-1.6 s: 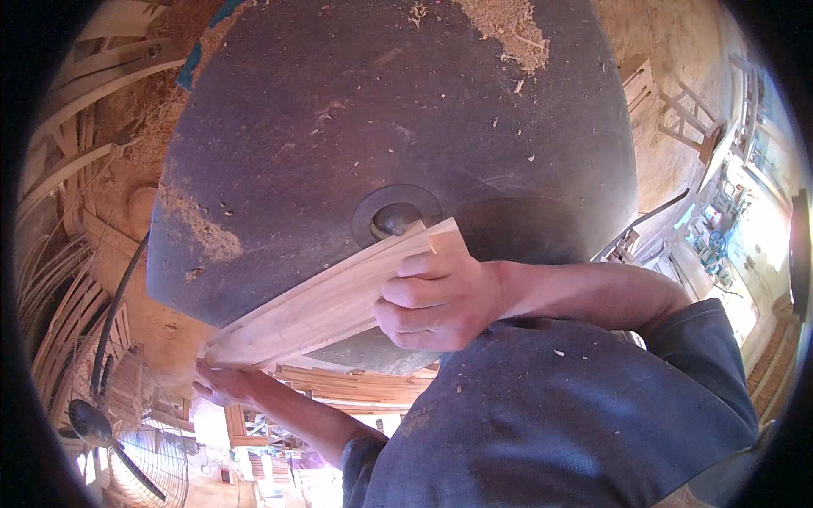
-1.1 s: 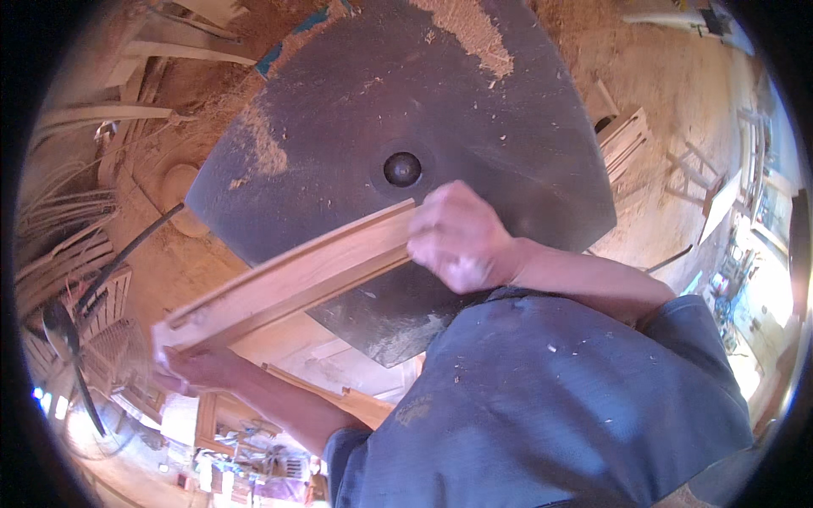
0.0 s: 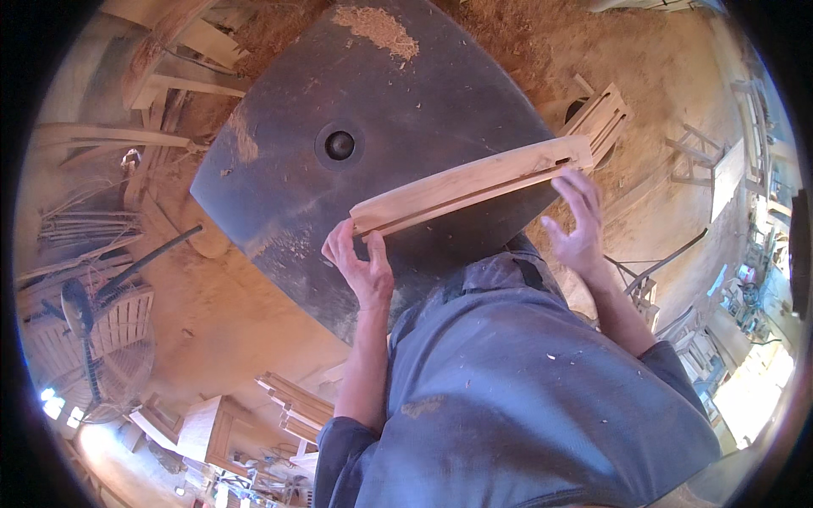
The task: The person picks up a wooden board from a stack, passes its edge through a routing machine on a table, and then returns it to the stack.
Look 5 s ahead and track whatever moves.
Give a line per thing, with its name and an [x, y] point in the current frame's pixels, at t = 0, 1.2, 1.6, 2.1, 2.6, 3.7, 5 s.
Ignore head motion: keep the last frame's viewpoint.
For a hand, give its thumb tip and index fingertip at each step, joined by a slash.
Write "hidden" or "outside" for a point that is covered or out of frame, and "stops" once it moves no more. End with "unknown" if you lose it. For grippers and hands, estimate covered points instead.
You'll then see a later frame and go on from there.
grooved wooden board: [470, 185] [414, 161] [413, 156] [384, 150] [344, 167] [316, 209] [311, 235]
left hand: [374, 232]/[352, 220] [295, 177]/[282, 158] [294, 173]/[278, 155] [262, 187]/[240, 175] [222, 220]/[203, 218] [214, 278]/[202, 283] [209, 304]/[202, 307]
right hand: [549, 214]/[555, 179] [525, 189]/[519, 162] [529, 184]/[519, 158] [497, 159]/[474, 136] [419, 145]/[408, 134] [356, 170]/[342, 160] [341, 204]/[329, 197]

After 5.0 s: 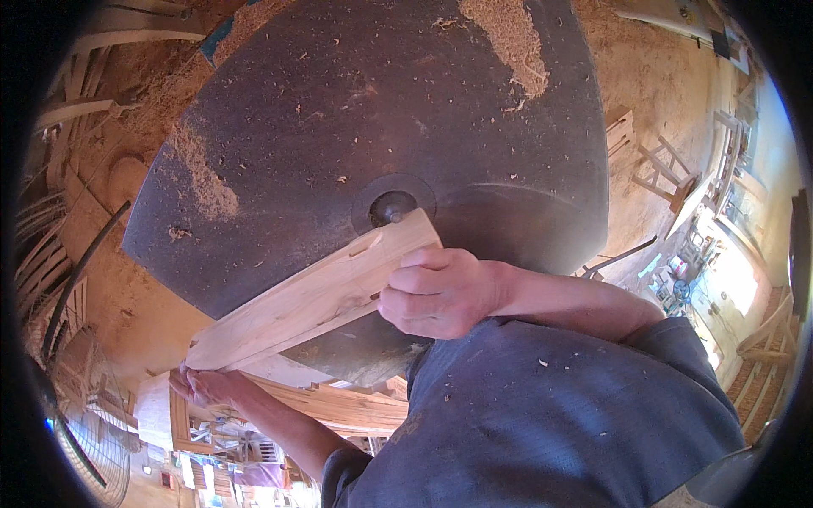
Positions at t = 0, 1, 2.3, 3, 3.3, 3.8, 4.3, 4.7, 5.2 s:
grooved wooden board: [318, 295] [335, 291] [328, 397] [632, 331] [637, 317] [588, 340] [587, 356] [586, 351] [580, 341]
left hand: [183, 371]/[172, 370] [179, 328]/[165, 332] [255, 491]/[239, 504] [550, 440]/[555, 455] [566, 405]/[572, 399] [573, 370]/[576, 356] [619, 334]/[618, 318] [626, 328]/[625, 315] [619, 335]/[619, 323]
right hand: [408, 314]/[393, 309] [429, 309]/[408, 298] [418, 378]/[394, 356] [641, 395]/[637, 365] [648, 362]/[648, 345] [602, 360]/[597, 352] [592, 365]/[586, 368] [589, 358]/[589, 361] [580, 351]/[583, 353]

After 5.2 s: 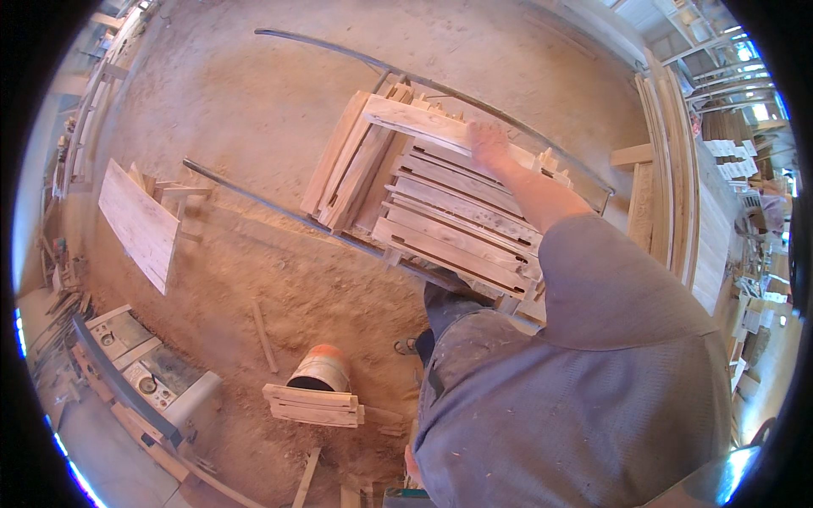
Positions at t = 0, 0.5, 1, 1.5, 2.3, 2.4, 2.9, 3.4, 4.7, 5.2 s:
grooved wooden board: [311, 395] [311, 395] [311, 395] [311, 395] [329, 429] [342, 448] outside outside outside outside
left hand: [413, 448]/[406, 447] [413, 448]/[403, 445] [429, 479]/[421, 475] [447, 486]/[448, 484] [476, 463]/[477, 458] [483, 470]/[482, 466] [534, 491]/[531, 489] [526, 498]/[524, 496] outside outside
right hand: [475, 155]/[471, 121] [451, 285]/[431, 260] [398, 401]/[381, 391] [342, 429]/[339, 420] [331, 445]/[333, 438] [349, 465]/[350, 458] outside outside outside outside

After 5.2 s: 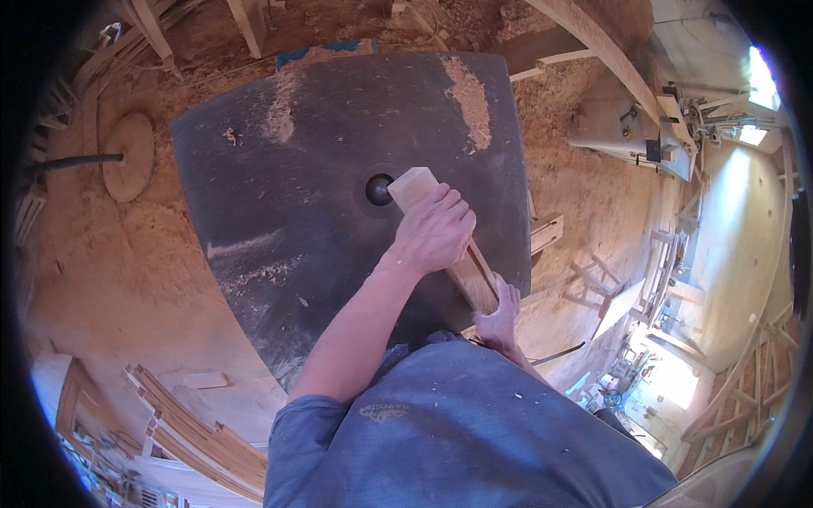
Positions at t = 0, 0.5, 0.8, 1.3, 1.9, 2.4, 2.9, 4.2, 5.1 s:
grooved wooden board: [453, 244] [449, 250] [443, 263] [463, 243] [452, 248] [463, 250] [454, 236] [459, 234] [445, 274]
left hand: [468, 227]/[462, 226] [461, 232]/[459, 229] [461, 248]/[460, 242] [483, 230]/[473, 227] [466, 233]/[458, 234] [485, 244]/[486, 230] [473, 227]/[468, 222] [478, 221]/[466, 220] [456, 268]/[452, 262]
right hand: [478, 310]/[493, 273] [485, 307]/[496, 271] [490, 313]/[496, 274] [499, 301]/[518, 268] [494, 303]/[506, 273] [510, 310]/[526, 267] [493, 297]/[509, 265] [498, 295]/[513, 263] [498, 317]/[506, 281]

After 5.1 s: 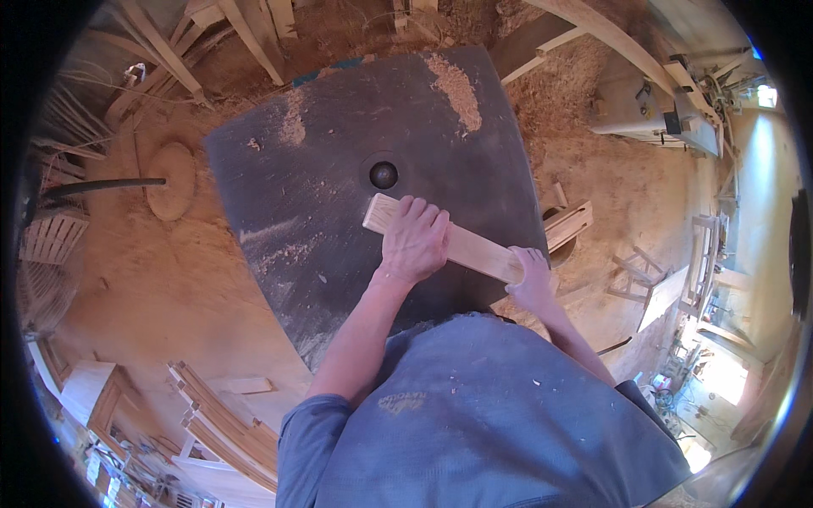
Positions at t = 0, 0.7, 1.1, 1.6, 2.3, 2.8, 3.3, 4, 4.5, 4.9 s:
grooved wooden board: [447, 241] [487, 242] [500, 230] [485, 203] [360, 167] [278, 210] [473, 218] [492, 225] [484, 218] [475, 205]
left hand: [445, 226]/[442, 221] [400, 212]/[377, 195] [391, 180]/[373, 169] [360, 156]/[341, 144] [236, 127]/[208, 152] [161, 232]/[168, 235] [395, 170]/[359, 176] [393, 187]/[387, 190] [390, 164]/[377, 159] [382, 154]/[374, 152]
right hand: [509, 286]/[511, 248] [544, 287]/[551, 255] [559, 276]/[560, 250] [547, 251]/[550, 220] [444, 189]/[436, 159] [360, 196]/[340, 170] [534, 264]/[542, 223] [553, 268]/[554, 236] [540, 272]/[546, 237] [537, 262]/[540, 229]

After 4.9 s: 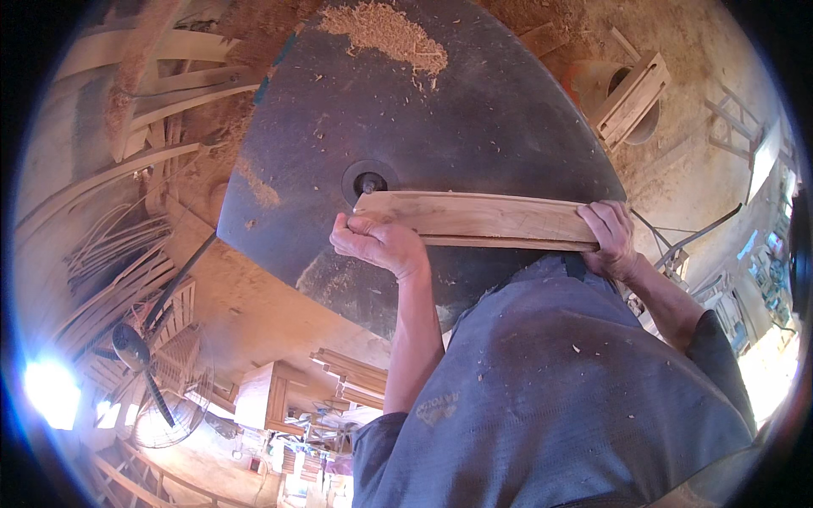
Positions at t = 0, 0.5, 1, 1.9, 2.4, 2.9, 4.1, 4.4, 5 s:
grooved wooden board: [480, 220] [468, 200] [462, 193] [429, 203] [422, 202] [412, 200] [364, 219] [354, 227] [334, 244]
left hand: [351, 221]/[345, 216] [340, 225]/[326, 216] [333, 226]/[320, 220] [319, 213]/[306, 227] [315, 212]/[300, 226] [301, 217]/[285, 232] [250, 253]/[242, 271] [245, 264]/[239, 275] [247, 289]/[249, 297]
right hand: [588, 241]/[582, 207] [588, 207]/[572, 172] [587, 189]/[568, 157] [558, 199]/[521, 185] [558, 197]/[522, 183] [535, 193]/[498, 183] [424, 220]/[405, 213] [401, 231]/[386, 224] [362, 248]/[355, 244]

